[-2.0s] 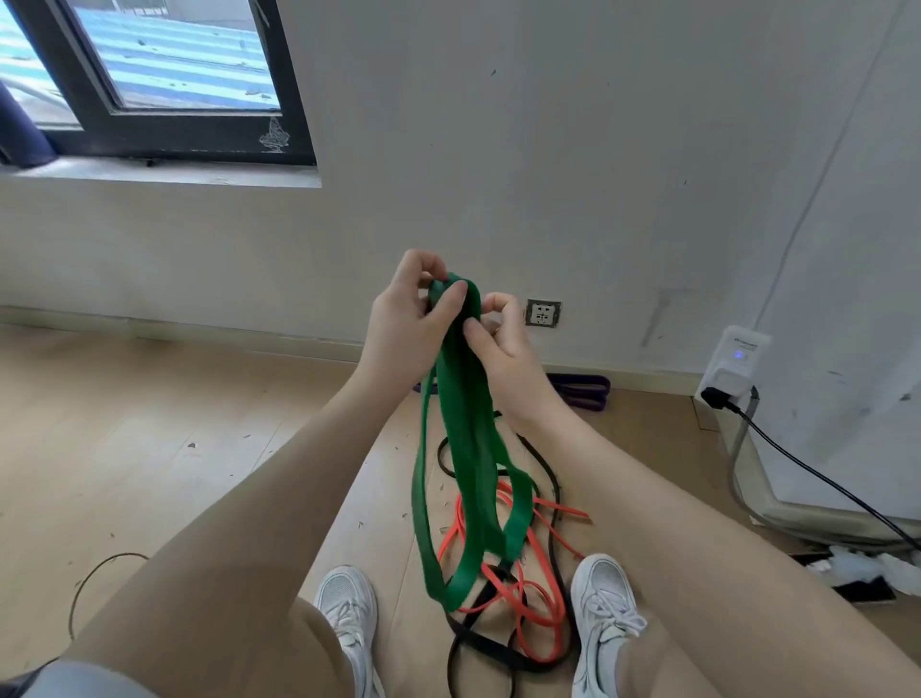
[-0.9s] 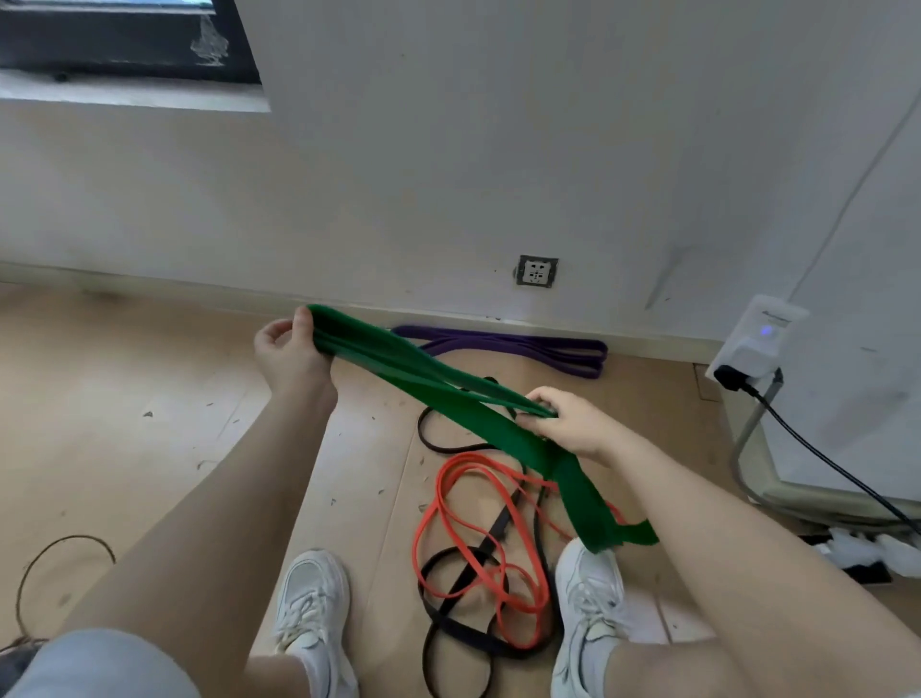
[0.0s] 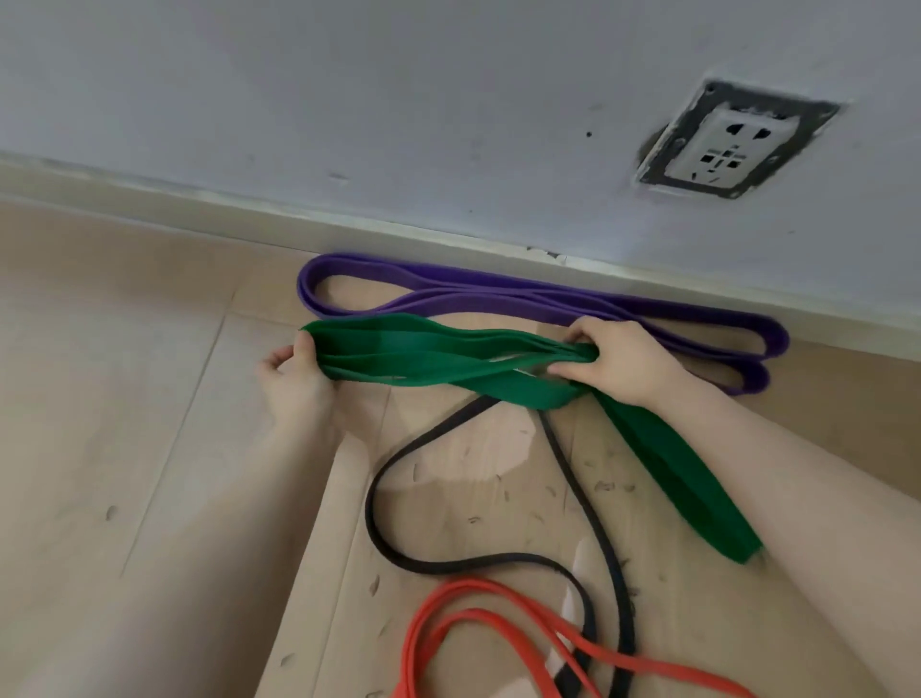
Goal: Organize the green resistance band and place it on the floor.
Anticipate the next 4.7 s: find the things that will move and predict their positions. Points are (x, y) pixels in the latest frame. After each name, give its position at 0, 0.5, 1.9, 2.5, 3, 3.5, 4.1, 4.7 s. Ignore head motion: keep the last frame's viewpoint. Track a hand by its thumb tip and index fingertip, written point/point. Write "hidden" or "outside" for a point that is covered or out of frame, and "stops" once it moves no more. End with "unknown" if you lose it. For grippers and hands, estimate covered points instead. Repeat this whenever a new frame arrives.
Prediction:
green resistance band: (497, 363) (492, 382) (478, 409) (492, 414) (495, 414) (491, 417) (499, 437) (503, 436)
left hand: (302, 335)/(300, 349) (263, 337)/(266, 357) (253, 369)/(248, 381) (421, 461)/(417, 442) (401, 469)/(404, 450) (394, 434)/(395, 424) (393, 431)/(388, 414) (388, 431)/(399, 386)
right hand: (545, 368)/(558, 340) (596, 498)/(600, 424) (537, 478)/(528, 433) (510, 478)/(511, 458) (586, 445)/(564, 412) (589, 474)/(569, 428) (622, 502)/(640, 472) (705, 519)/(686, 496)

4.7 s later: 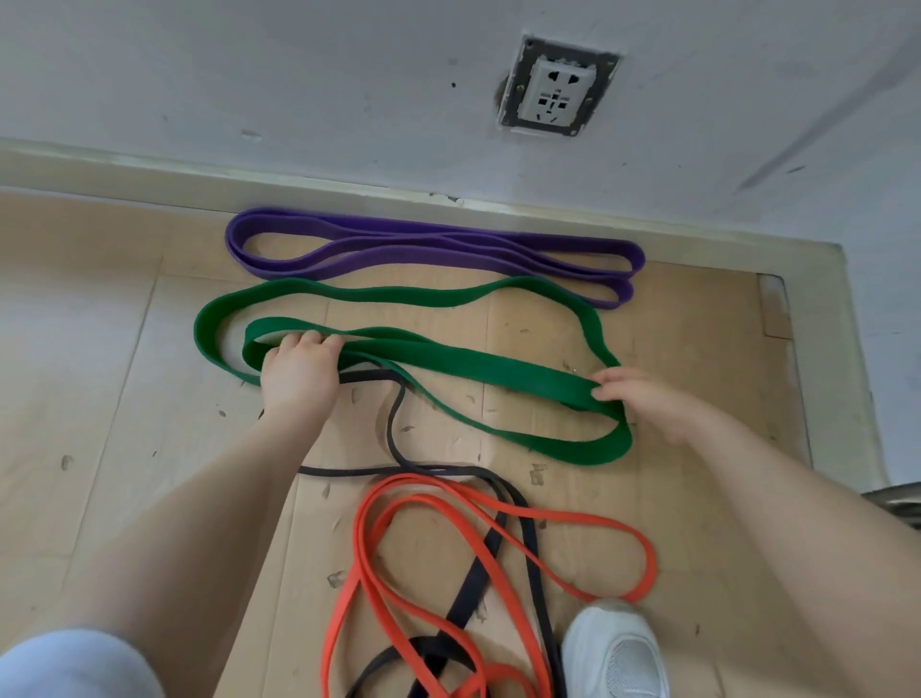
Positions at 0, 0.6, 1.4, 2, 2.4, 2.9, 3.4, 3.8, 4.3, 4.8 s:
green resistance band: (424, 354) (421, 365) (409, 382) (411, 379) (416, 377) (408, 367) (420, 365) (425, 367) (409, 348) (411, 366)
left hand: (325, 361)/(331, 324) (321, 369)/(335, 337) (291, 387)/(301, 350) (277, 378)/(275, 338) (259, 329)/(254, 292) (211, 326)/(210, 315) (213, 328)/(196, 296) (194, 326)/(195, 328) (192, 291)/(195, 299) (244, 336)/(185, 327)
right hand: (585, 397)/(575, 386) (624, 403)/(635, 408) (609, 434)/(583, 404) (545, 402)/(534, 395) (526, 385)/(533, 393) (505, 351)/(498, 329) (581, 351)/(593, 342) (616, 316)/(611, 299) (415, 382)/(411, 357) (497, 427)/(486, 379)

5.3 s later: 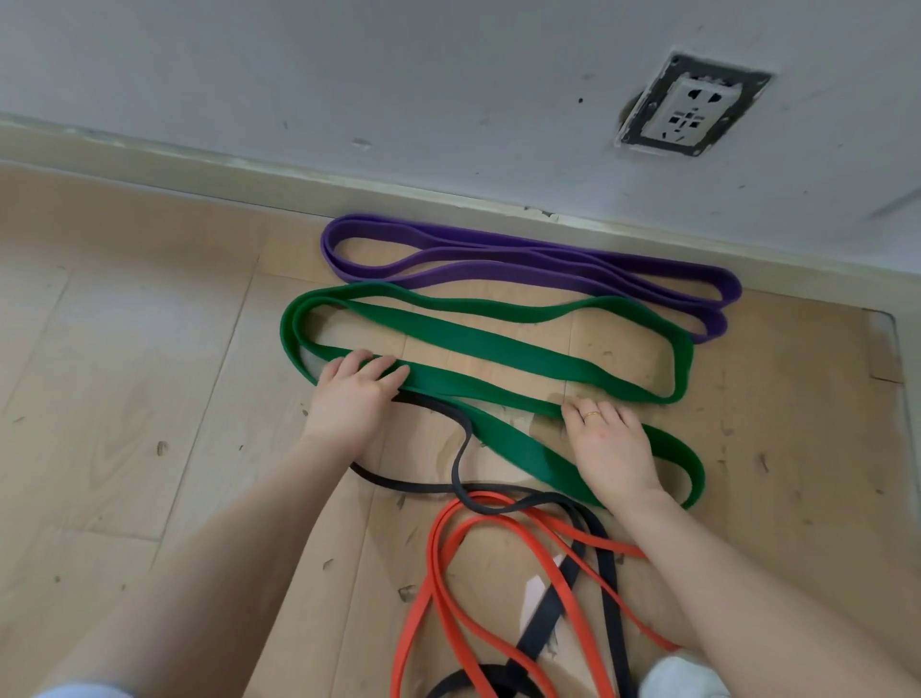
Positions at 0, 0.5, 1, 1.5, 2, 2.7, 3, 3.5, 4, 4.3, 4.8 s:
green resistance band: (489, 377) (497, 386) (513, 372) (500, 371) (486, 373) (485, 334) (489, 335) (490, 337) (468, 323) (478, 317) (524, 330)
left hand: (384, 388)/(404, 354) (391, 384)/(399, 356) (396, 374)/(399, 352) (391, 377)/(404, 344) (393, 371)/(409, 339) (391, 352)/(408, 325) (398, 355)/(401, 345) (383, 369)/(392, 349) (364, 336)/(366, 318) (363, 323)/(364, 289) (391, 325)/(397, 302)
right hand: (602, 459)/(583, 416) (694, 485)/(696, 488) (706, 414)/(701, 440) (628, 418)/(626, 391) (565, 447)/(559, 409) (581, 365)/(573, 339) (588, 378)/(569, 343) (427, 375)/(417, 332) (555, 367)/(552, 345) (558, 338)/(540, 295) (625, 371)/(624, 338)

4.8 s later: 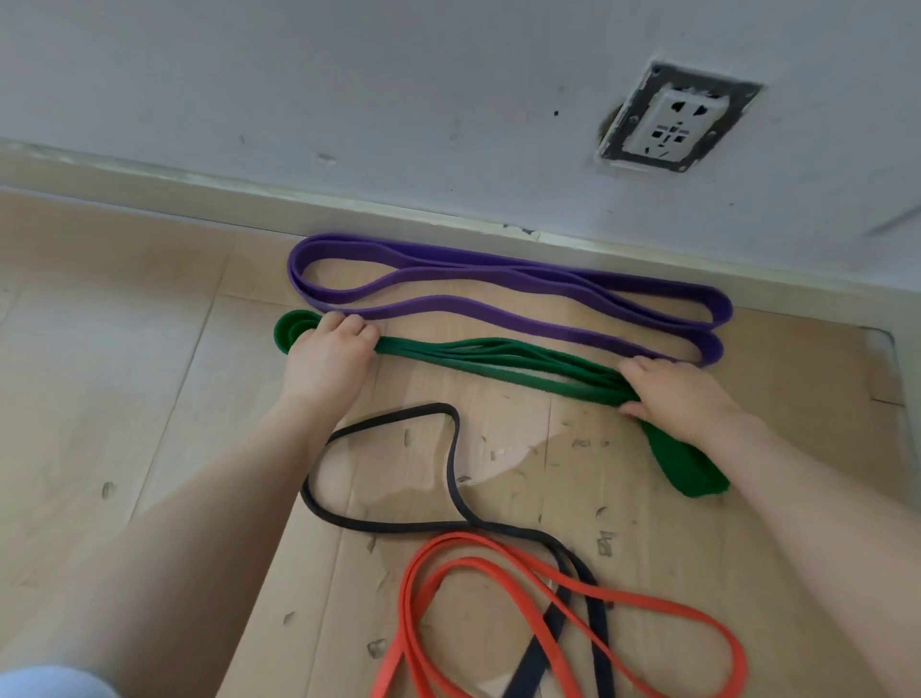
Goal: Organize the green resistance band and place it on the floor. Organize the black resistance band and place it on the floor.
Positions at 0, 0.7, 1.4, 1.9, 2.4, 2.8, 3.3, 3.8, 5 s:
green resistance band: (501, 360) (516, 343) (520, 356) (542, 425) stops
black resistance band: (489, 528) (489, 528) (489, 528) (528, 682) outside hidden hidden hidden hidden
orange-red resistance band: (511, 616) (511, 616) (511, 616) outside outside outside stops
left hand: (362, 351)/(369, 325) (368, 334)/(364, 312) (365, 393)/(351, 326) (427, 572)/(429, 494) unknown
right hand: (613, 397)/(612, 361) (668, 369)/(655, 335) (579, 421)/(598, 359) (477, 555)/(478, 538) unknown

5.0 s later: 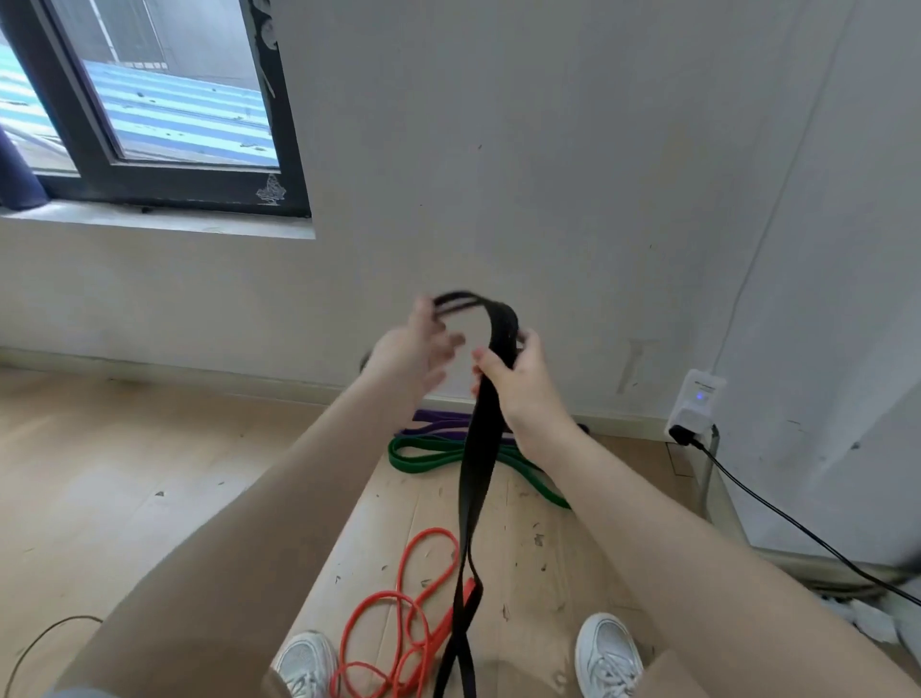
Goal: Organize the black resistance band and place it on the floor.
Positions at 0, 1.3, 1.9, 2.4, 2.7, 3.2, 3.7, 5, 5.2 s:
black resistance band: (481, 446) (464, 490) (447, 482) (452, 480) (455, 466) (474, 453) (438, 462) (426, 459) (418, 452)
orange-red resistance band: (406, 612) (406, 612) (406, 612) (406, 612) (406, 612) (406, 612) (406, 612) (403, 588) (405, 581)
left hand: (425, 296)/(455, 324) (447, 401)/(438, 394) (462, 409)/(471, 401) (397, 368)/(410, 376) (454, 408)/(467, 411) (470, 411)/(475, 416) (415, 380)/(406, 380) (407, 387)/(405, 383) (399, 393)/(398, 387)
right hand: (476, 346)/(491, 330) (457, 411)/(448, 404) (472, 368)/(462, 363) (440, 445)/(431, 424) (468, 393)/(468, 380) (492, 369)/(502, 364) (434, 445)/(430, 425) (474, 533)/(466, 552) (457, 513)/(465, 507)

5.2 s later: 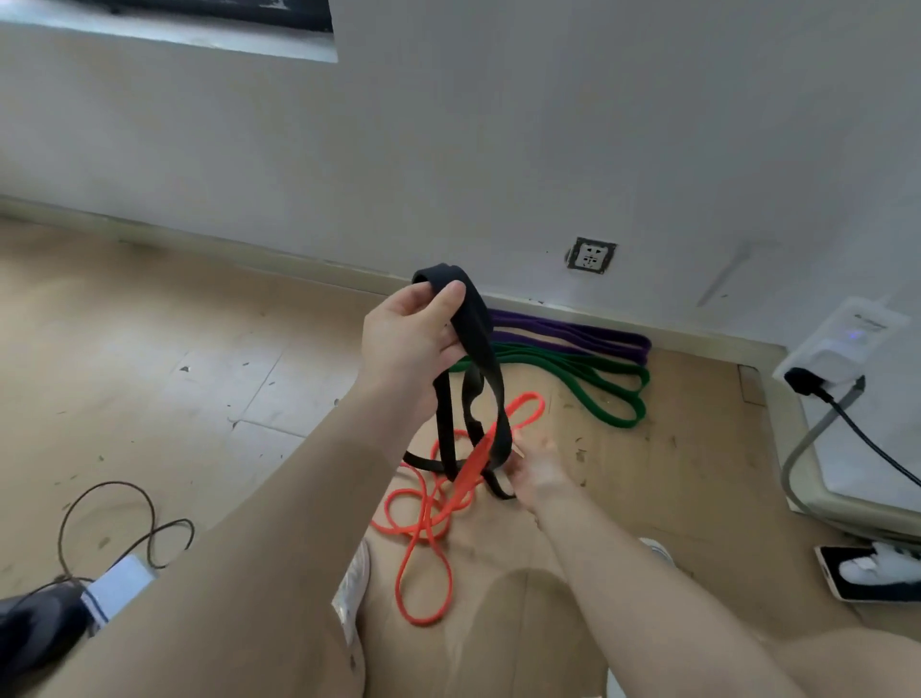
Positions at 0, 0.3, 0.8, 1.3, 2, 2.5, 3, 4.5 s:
black resistance band: (479, 374) (461, 353) (488, 339) (495, 367) (488, 345) (476, 348) (518, 368) (601, 142)
left hand: (457, 290)/(456, 282) (430, 272)/(417, 270) (456, 267)/(449, 262) (452, 277)/(452, 275) (398, 305)/(390, 319) (375, 279)/(364, 273) (531, 307)/(537, 221) (603, 207)/(607, 173)
right hand: (506, 434)/(514, 425) (476, 444)/(460, 436) (491, 403)/(489, 392) (497, 408)/(510, 396) (604, 349)/(582, 356) (610, 403)/(602, 385) (551, 313)/(548, 251) (661, 107)/(609, 81)

